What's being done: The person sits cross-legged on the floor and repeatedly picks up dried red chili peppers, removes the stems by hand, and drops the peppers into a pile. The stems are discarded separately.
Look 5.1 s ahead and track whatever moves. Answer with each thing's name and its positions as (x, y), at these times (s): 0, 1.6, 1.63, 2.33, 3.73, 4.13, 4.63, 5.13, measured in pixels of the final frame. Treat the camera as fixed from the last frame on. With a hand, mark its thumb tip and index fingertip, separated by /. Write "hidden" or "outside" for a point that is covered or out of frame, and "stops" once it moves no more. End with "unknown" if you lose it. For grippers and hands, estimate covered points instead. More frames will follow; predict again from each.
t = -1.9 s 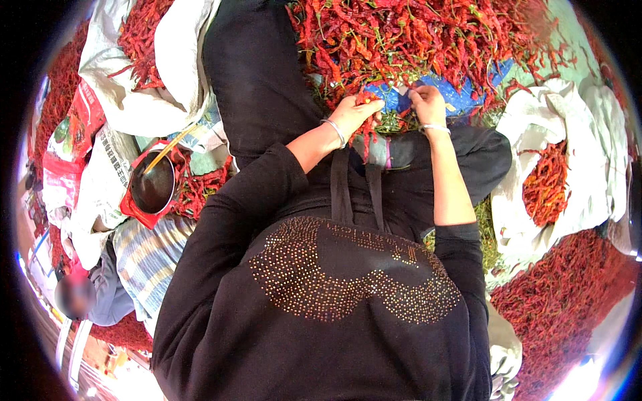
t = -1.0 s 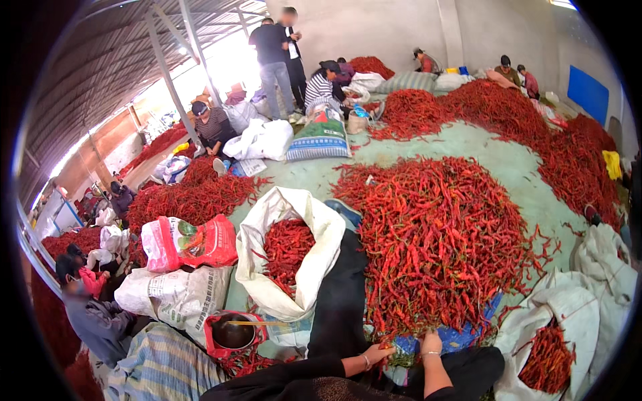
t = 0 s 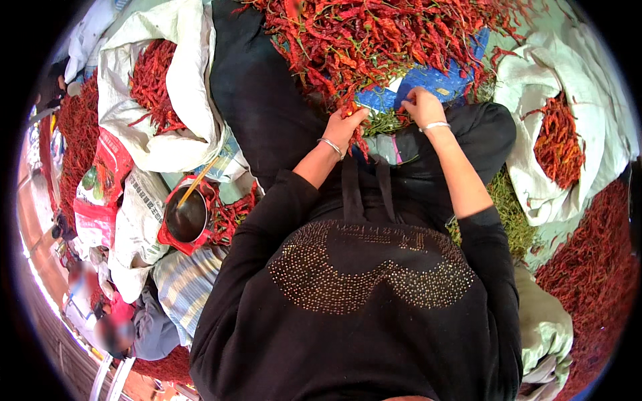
bunch of dried red chilies: (354, 125) (309, 142) (309, 143) (312, 144) (341, 130) (339, 138) (361, 154) (373, 163)
curved dried red chili: hidden hidden hidden hidden (417, 125) (413, 124) (385, 148) hidden
left hand: (367, 111)/(364, 111) (308, 120)/(312, 120) (309, 120)/(312, 121) (316, 124)/(321, 124) (346, 111)/(349, 114) (347, 121)/(349, 121) (382, 153)/(388, 145) (378, 166)/(377, 156)
right hand: (407, 105)/(414, 101) (374, 126)/(390, 125) (373, 126)/(391, 125) (479, 134)/(485, 132) (435, 129)/(433, 118) (433, 124)/(436, 121) (393, 157)/(388, 168) (387, 166)/(390, 172)

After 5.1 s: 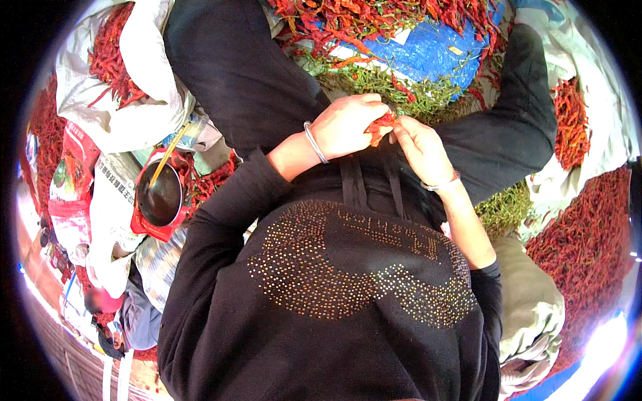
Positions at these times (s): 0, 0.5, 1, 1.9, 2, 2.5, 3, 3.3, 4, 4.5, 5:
bunch of dried red chilies: (379, 125) (347, 99) (371, 109) (355, 100) (347, 87) (326, 85) (328, 85) (325, 87) (326, 90) (336, 92) (335, 92)
short dried red chili: (403, 90) (403, 90) (414, 111) hidden hidden hidden hidden hidden hidden hidden hidden
slender orange-red chili: hidden hidden hidden hidden hidden (376, 59) (376, 59) (376, 59) (376, 59) (376, 59) (391, 67)
clump of green chili stems: (406, 95) (406, 95) (406, 95) (406, 95) (406, 95) (391, 102) (393, 105) (378, 106) (382, 118) stops
left hand: (386, 130)/(384, 118) (365, 78)/(370, 84) (392, 103)/(395, 98) (374, 83)/(378, 85) (358, 68)/(363, 68) (330, 55)/(333, 61) (328, 54)/(334, 59) (328, 55)/(333, 57) (326, 56)/(331, 56) (345, 66)/(350, 62) (351, 78)/(355, 73)
right hand: (397, 130)/(399, 136) (407, 106)/(414, 101) (424, 102)/(426, 104) (375, 155)/(372, 153) (400, 125)/(396, 121) (397, 109)/(393, 95) (433, 109)/(433, 100) (408, 123)/(404, 117) (390, 94)/(393, 89) (402, 84)/(408, 81) (387, 86)/(391, 80)

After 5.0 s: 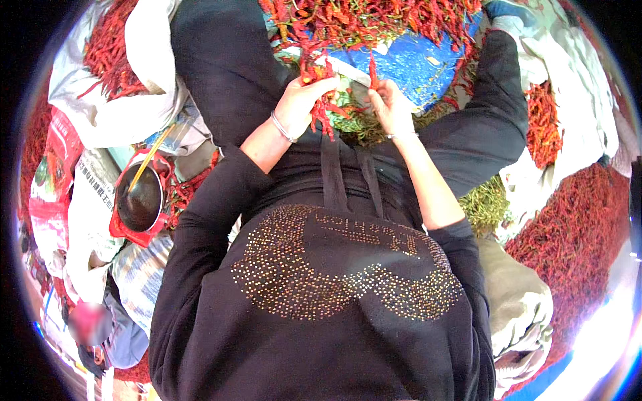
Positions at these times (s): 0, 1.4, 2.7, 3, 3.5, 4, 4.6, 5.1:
bunch of dried red chilies: (320, 96) (302, 90) (339, 102) (320, 96) (321, 91) (293, 81) stops
dried orange-red chili: hidden (341, 107) (377, 90) (505, 98) hidden hidden hidden hidden
clump of green chili stems: (361, 122) (361, 122) (361, 122) (361, 122) (361, 122) (367, 105) (373, 125) (376, 128)
left hand: (336, 83)/(339, 79) (314, 70)/(320, 67) (361, 95)/(362, 91) (345, 80)/(347, 79) (340, 75)/(342, 74) (297, 54)/(303, 51) (302, 60)/(309, 59) (301, 59)/(308, 59)
right hand: (367, 93)/(371, 88) (362, 105)/(362, 100) (373, 106)/(374, 97) (523, 114)/(521, 108) (414, 110)/(413, 95) (329, 123)/(323, 115) (381, 129)/(384, 126) (380, 151)/(385, 149)

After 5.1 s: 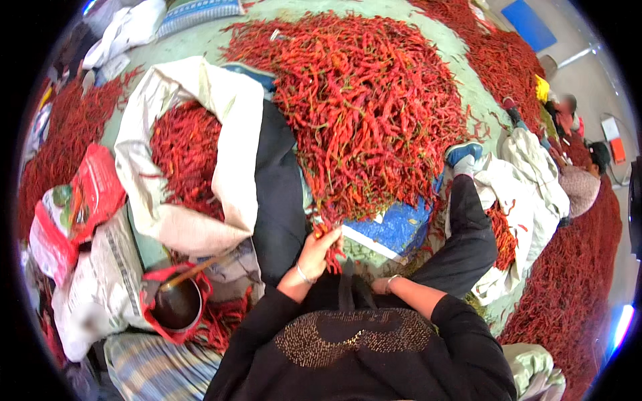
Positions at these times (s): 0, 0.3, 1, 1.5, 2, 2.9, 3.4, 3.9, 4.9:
bunch of dried red chilies: (330, 247) (330, 252) (341, 251) (351, 254) (354, 254) (382, 254) (352, 245) (368, 244) (343, 252)
pointed dried red chili: hidden hidden hidden (376, 234) (383, 231) (388, 244) hidden hidden hidden
dried orange-red chili: hidden hidden hidden hidden hidden hidden (361, 206) (375, 240) hidden
clump of green chili stems: (373, 278) (356, 255) (394, 271) (394, 271) (394, 271) hidden hidden hidden hidden
left hand: (338, 231)/(342, 231) (336, 235)/(339, 234) (349, 238)/(350, 238) (360, 241)/(359, 242) (366, 244)/(365, 245) (395, 253)/(390, 249) (364, 235)/(363, 234) (377, 250)/(370, 241) (350, 237)/(352, 238)
right hand: (375, 295)/(378, 293) (357, 252)/(360, 247) (358, 194)/(354, 197) (397, 228)/(395, 226) (384, 243)/(386, 243) (386, 259)/(385, 257) (370, 213)/(373, 211) (378, 246)/(375, 246) (352, 223)/(354, 219)

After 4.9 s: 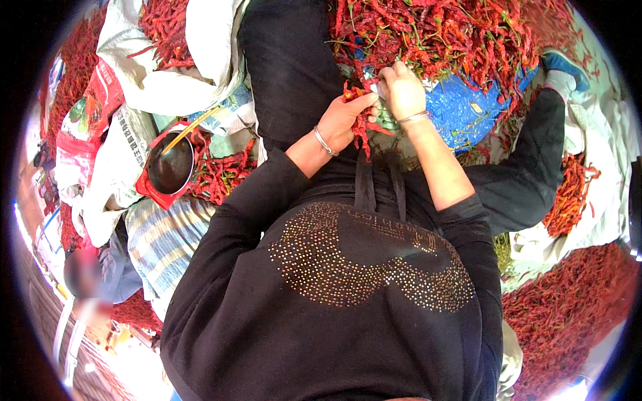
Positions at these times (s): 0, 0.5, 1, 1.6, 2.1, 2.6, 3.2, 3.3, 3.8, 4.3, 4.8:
bunch of dried red chilies: (359, 114) (386, 114) (395, 158) (395, 129) (386, 69) (401, 71) (399, 141) (397, 140) (412, 167) (382, 118) (376, 110)
dried red chili: (373, 80) (404, 95) hidden hidden hidden hidden hidden hidden hidden hidden hidden
long dried red chili: hidden hidden hidden hidden hidden (416, 74) (408, 152) (405, 154) hidden hidden hidden
left hand: (373, 97)/(375, 98) (405, 113)/(407, 103) (401, 165)/(408, 156) (411, 124)/(413, 124) (385, 73)/(386, 62) (402, 76)/(407, 62) (414, 145)/(412, 143) (416, 146)/(414, 145) (417, 174)/(421, 166) (399, 109)/(399, 103) (388, 93)/(388, 90)
right hand: (386, 79)/(389, 74) (417, 103)/(420, 100) (434, 140)/(429, 139) (410, 151)/(406, 145) (504, 151)/(503, 141) (432, 77)/(426, 74) (423, 136)/(423, 142) (422, 135)/(424, 140) (434, 129)/(430, 127) (412, 120)/(418, 120) (412, 77)/(414, 68)

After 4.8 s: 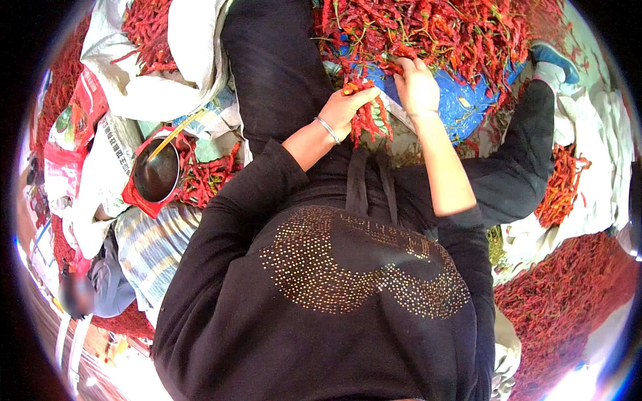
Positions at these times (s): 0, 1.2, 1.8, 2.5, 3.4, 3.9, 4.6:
bunch of dried red chilies: (363, 108) (387, 135) (373, 112) (368, 107) (379, 130) (379, 141) (385, 131)
dried red chili: (395, 67) (426, 125) hidden hidden hidden hidden hidden
left hand: (376, 90)/(375, 88) (401, 141)/(405, 133) (392, 114)/(386, 105) (385, 90)/(385, 90) (399, 109)/(402, 109) (403, 139)/(406, 137) (407, 128)/(407, 121)
right hand: (399, 74)/(402, 65) (414, 122)/(413, 122) (419, 66)/(427, 57) (408, 69)/(413, 61) (406, 100)/(404, 104) (421, 118)/(422, 127) (419, 112)/(420, 124)

